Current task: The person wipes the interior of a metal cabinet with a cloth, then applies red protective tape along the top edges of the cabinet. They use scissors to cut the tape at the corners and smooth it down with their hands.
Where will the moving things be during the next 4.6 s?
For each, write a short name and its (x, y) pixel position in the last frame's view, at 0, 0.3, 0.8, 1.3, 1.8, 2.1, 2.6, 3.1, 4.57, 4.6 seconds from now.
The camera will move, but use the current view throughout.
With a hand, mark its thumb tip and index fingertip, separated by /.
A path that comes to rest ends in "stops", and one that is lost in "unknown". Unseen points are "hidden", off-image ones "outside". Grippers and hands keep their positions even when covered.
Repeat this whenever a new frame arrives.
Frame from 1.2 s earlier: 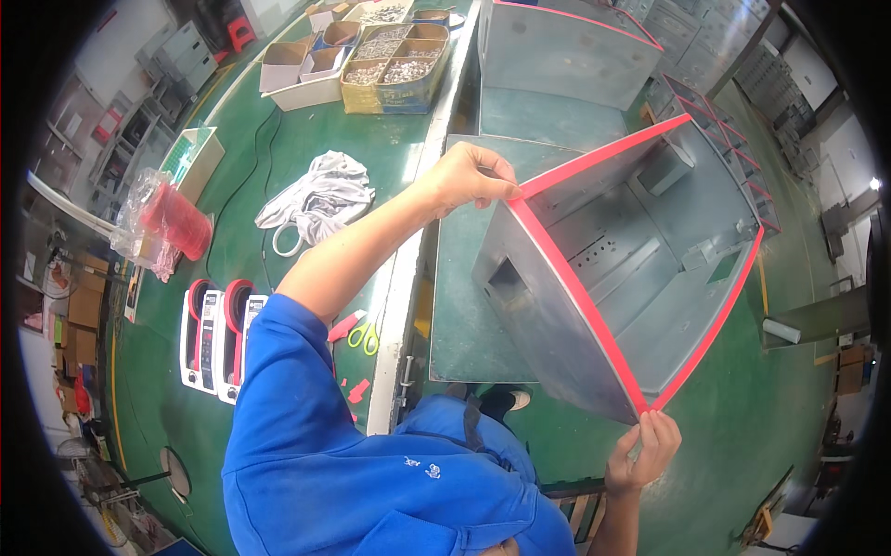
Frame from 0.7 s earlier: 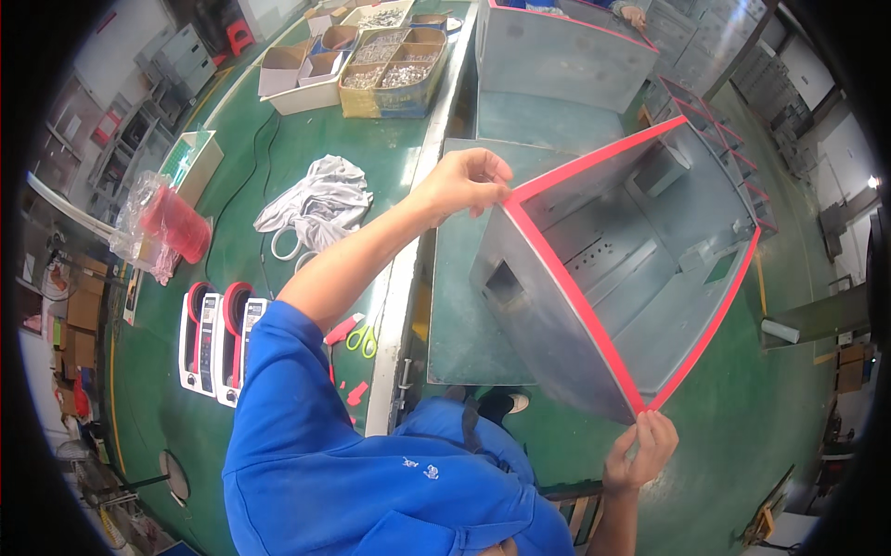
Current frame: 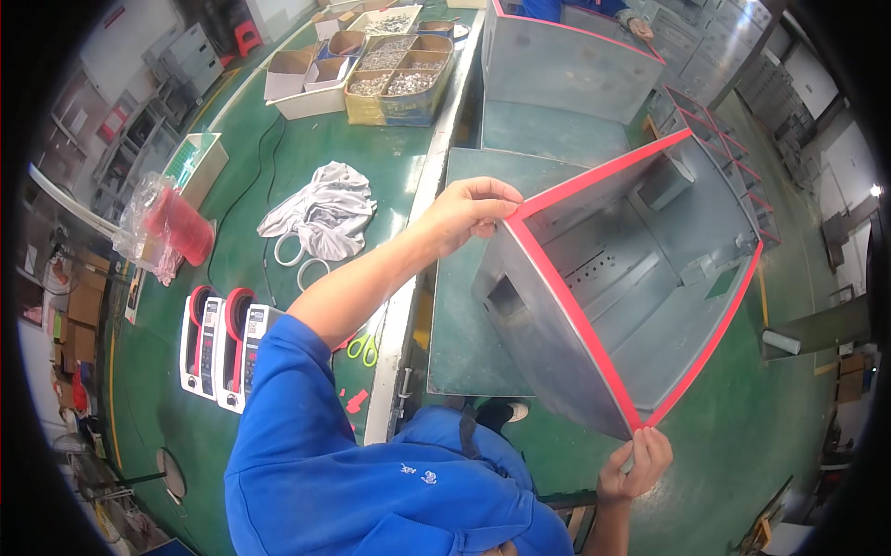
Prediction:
gray metal cabinet with red-taped rim: (624, 275) (630, 280) (627, 289) (651, 284) (644, 290) (645, 291) (651, 306) (641, 283) (658, 280) (655, 279)
left hand: (513, 200)/(518, 200) (512, 202)/(518, 199) (502, 197)/(505, 194) (461, 212)/(456, 201) (543, 327)/(581, 297) (556, 339)/(582, 310) (621, 444)/(634, 415) (527, 295)/(548, 262) (601, 430)/(626, 412) (596, 420)/(621, 399)
right hand: (637, 444)/(643, 432) (635, 446)/(642, 435) (629, 439)/(634, 427) (630, 437)/(628, 435) (642, 422)/(638, 425) (641, 423)/(638, 426) (650, 426)/(648, 427) (645, 413)/(644, 415) (656, 409)/(651, 388) (661, 405)/(655, 381)

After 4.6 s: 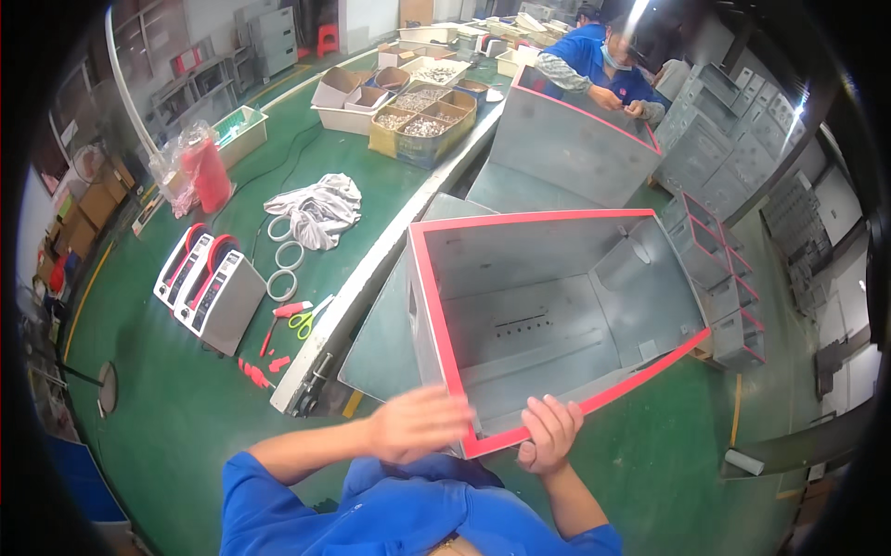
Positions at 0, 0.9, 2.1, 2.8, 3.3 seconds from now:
gray metal cabinet with red-taped rim: (546, 320) (550, 312) (516, 310) (505, 316) (505, 316)
left hand: (445, 427)/(468, 410) (400, 252)/(405, 236) (373, 334)/(366, 302) (205, 342)/(201, 337) (202, 362)/(202, 363)
right hand: (523, 443)/(523, 417) (564, 418)/(561, 395) (679, 386)/(680, 388) (356, 449)/(352, 435) (356, 466)/(361, 459)

